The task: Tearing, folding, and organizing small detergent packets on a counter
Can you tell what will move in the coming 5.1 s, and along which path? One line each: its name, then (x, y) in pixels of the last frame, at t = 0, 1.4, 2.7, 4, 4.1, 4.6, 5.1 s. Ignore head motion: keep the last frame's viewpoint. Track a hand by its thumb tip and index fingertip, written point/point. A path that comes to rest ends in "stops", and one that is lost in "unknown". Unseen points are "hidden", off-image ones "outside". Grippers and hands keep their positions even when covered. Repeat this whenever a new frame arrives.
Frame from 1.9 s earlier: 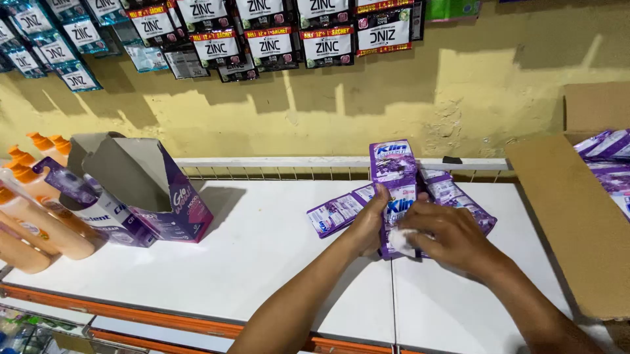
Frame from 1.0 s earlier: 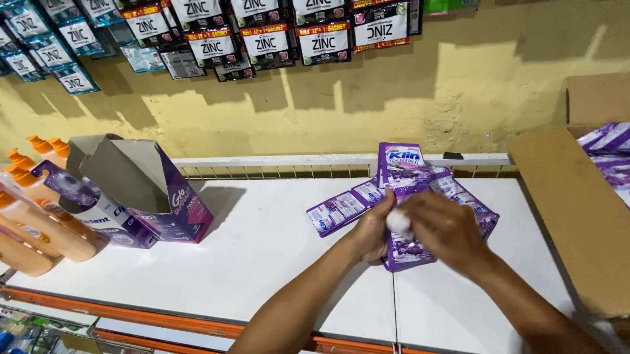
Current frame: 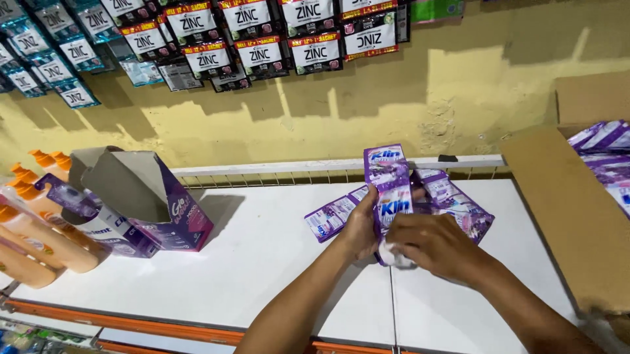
purple Klin detergent sachet strip: (393, 205) (391, 206) (395, 209) (410, 220) (402, 213) (406, 217) (398, 210)
crumpled white tissue: (394, 256) (395, 262) (395, 227) (410, 203) (395, 239) (399, 213) (406, 224)
left hand: (375, 179)/(417, 193) (370, 183)/(413, 193) (362, 186)/(402, 200) (385, 190)/(431, 208) (378, 193)/(418, 209) (382, 190)/(421, 207) (372, 183)/(414, 194)
right hand: (394, 244)/(389, 248) (396, 251)/(386, 252) (401, 221)/(404, 230) (419, 204)/(418, 204) (402, 233)/(398, 239) (407, 212)/(408, 218) (415, 218)/(405, 219)

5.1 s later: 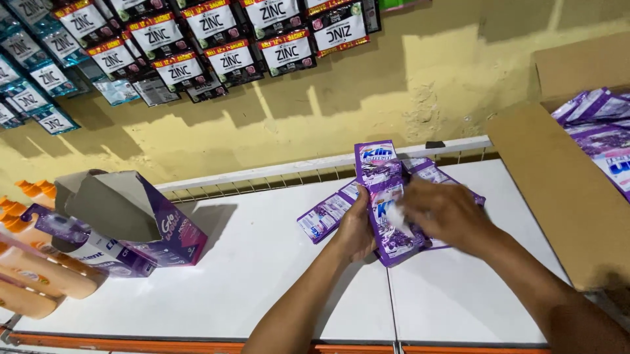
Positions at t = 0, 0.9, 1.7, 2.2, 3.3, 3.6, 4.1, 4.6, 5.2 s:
purple Klin detergent sachet strip: (388, 204) (393, 203) (375, 195) (372, 192) (371, 202) (382, 187) (369, 186) (358, 203) (362, 214)
crumpled white tissue: (396, 216) (391, 214) (398, 241) (403, 218) (389, 208) (378, 145) (353, 138) (354, 212) (357, 199)
left hand: (359, 178)/(402, 185) (371, 185)/(412, 190) (339, 175)/(382, 176) (335, 173)/(383, 167) (330, 171)/(379, 171) (345, 173)/(390, 172) (353, 144)/(369, 154) (334, 177)/(374, 190) (325, 176)/(384, 185)
right hand: (405, 210)/(395, 212) (398, 204)/(390, 208) (404, 236)/(395, 232) (408, 211)/(404, 208) (393, 206)/(387, 191) (387, 145)/(386, 136) (374, 136)/(373, 125) (368, 208)/(363, 208) (373, 204)/(368, 202)

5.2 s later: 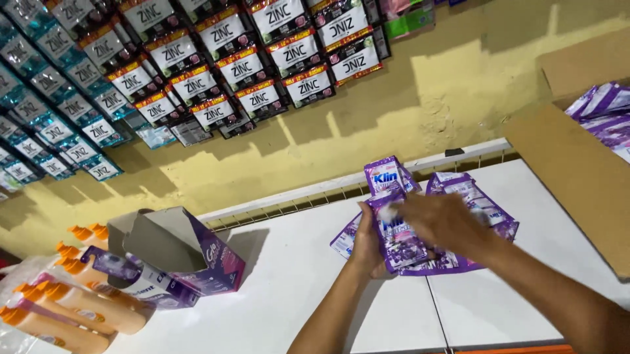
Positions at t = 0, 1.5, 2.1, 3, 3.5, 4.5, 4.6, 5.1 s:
purple Klin detergent sachet strip: (396, 226) (405, 227) (397, 224) (374, 211) (377, 211) (398, 226) stops
crumpled white tissue: (387, 212) (396, 201) (401, 201) (385, 230) (380, 240) (391, 214) (387, 230) (403, 205)
left hand: (357, 194)/(412, 197) (374, 201)/(426, 209) (363, 198)/(417, 204) (344, 203)/(390, 188) (340, 200)/(392, 187) (354, 213)/(404, 212) (353, 203)/(415, 208) (370, 207)/(415, 209)
right hand: (403, 215)/(398, 214) (409, 210)/(403, 206) (420, 206)/(410, 196) (400, 237)/(399, 237) (393, 243)/(389, 240) (412, 215)/(396, 215) (408, 230)/(383, 229) (427, 200)/(402, 202)

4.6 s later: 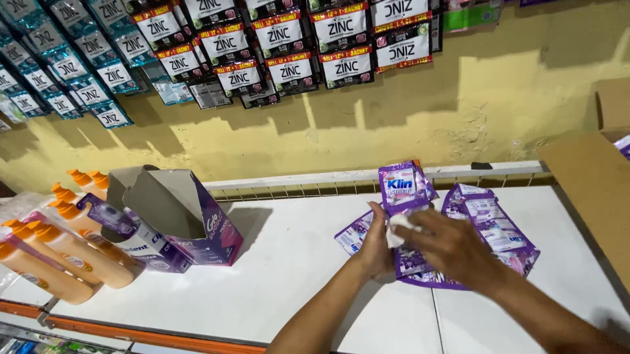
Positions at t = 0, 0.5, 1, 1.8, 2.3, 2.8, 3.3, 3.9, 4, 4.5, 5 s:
purple Klin detergent sachet strip: (411, 228) (413, 229) (407, 226) (411, 228) (404, 219) (402, 220) (397, 214) (391, 208) (393, 208) (412, 226) (415, 233)
crumpled white tissue: (398, 230) (420, 208) (404, 243) (396, 236) (396, 255) (409, 247) (412, 258) (399, 269) (403, 263) (406, 224) (408, 222)
left hand: (369, 197)/(432, 213) (384, 204)/(430, 214) (387, 198)/(421, 214) (391, 198)/(419, 217) (378, 184)/(425, 197) (368, 186)/(419, 197) (362, 183)/(415, 186) (350, 185)/(402, 181) (350, 183)/(404, 180) (380, 198)/(426, 207) (387, 201)/(435, 217)
right hand: (419, 234)/(395, 228) (446, 207)/(420, 205) (414, 233)/(399, 232) (408, 231)/(406, 237) (410, 243)/(405, 250) (422, 235)/(418, 239) (424, 244)/(413, 248) (408, 257)/(396, 261) (416, 252)/(402, 249) (419, 216)/(413, 218) (421, 220)/(417, 220)

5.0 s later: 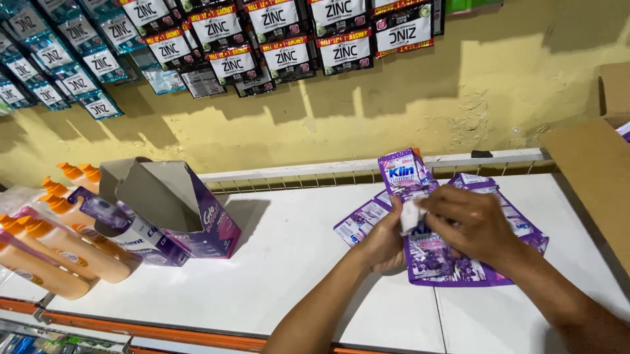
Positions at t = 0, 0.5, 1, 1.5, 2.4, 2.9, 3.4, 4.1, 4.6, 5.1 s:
purple Klin detergent sachet strip: (418, 226) (413, 220) (399, 207) (405, 210) (410, 217) (419, 223) (404, 205) (416, 191) (409, 204) (389, 213)
crumpled white tissue: (411, 215) (418, 231) (421, 250) (410, 259) (409, 230) (422, 201) (403, 245) (416, 208) (420, 208) (447, 280)
left hand: (390, 194)/(439, 210) (384, 190)/(427, 197) (361, 182)/(419, 182) (367, 181)/(423, 187) (379, 187)/(431, 197) (393, 193)/(440, 198) (377, 186)/(430, 191) (393, 182)/(428, 188) (381, 174)/(398, 179) (349, 171)/(392, 169)
right hand: (425, 213)/(421, 213) (429, 222)/(423, 221) (435, 236)/(422, 237) (421, 245)/(410, 245) (420, 225)/(415, 223) (437, 204)/(437, 202) (414, 240)/(405, 234) (427, 216)/(426, 201) (425, 222)/(429, 213) (460, 288)/(449, 280)

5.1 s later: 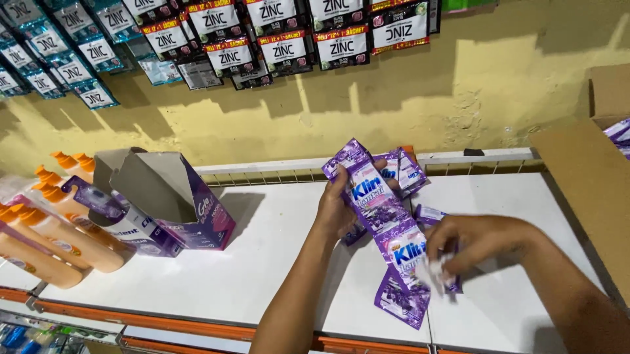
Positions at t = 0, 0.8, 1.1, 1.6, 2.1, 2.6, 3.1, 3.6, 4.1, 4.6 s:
purple Klin detergent sachet strip: (379, 206) (422, 228) (419, 235) (423, 229) (423, 225) (427, 229) (423, 225) (417, 221) (421, 224) (424, 226)
crumpled white tissue: (433, 272) (421, 192) (425, 198) (415, 210) (409, 231) (413, 229) (422, 249) (426, 258) (418, 249) (413, 245)
left hand: (341, 165)/(384, 164) (409, 162)/(431, 178) (399, 181)/(430, 195) (397, 180)/(429, 195) (402, 181)/(434, 199) (400, 185)/(426, 206) (389, 175)/(440, 184) (382, 173)/(431, 179) (387, 178)/(437, 188) (396, 183)/(446, 196)
right hand: (445, 280)/(435, 272) (425, 188)/(416, 175) (433, 199)/(423, 190) (429, 213)/(422, 203) (423, 227)/(430, 240) (422, 222)/(428, 236) (439, 237)/(433, 247) (440, 251)/(431, 257) (433, 237)/(428, 242) (432, 235)/(424, 243)

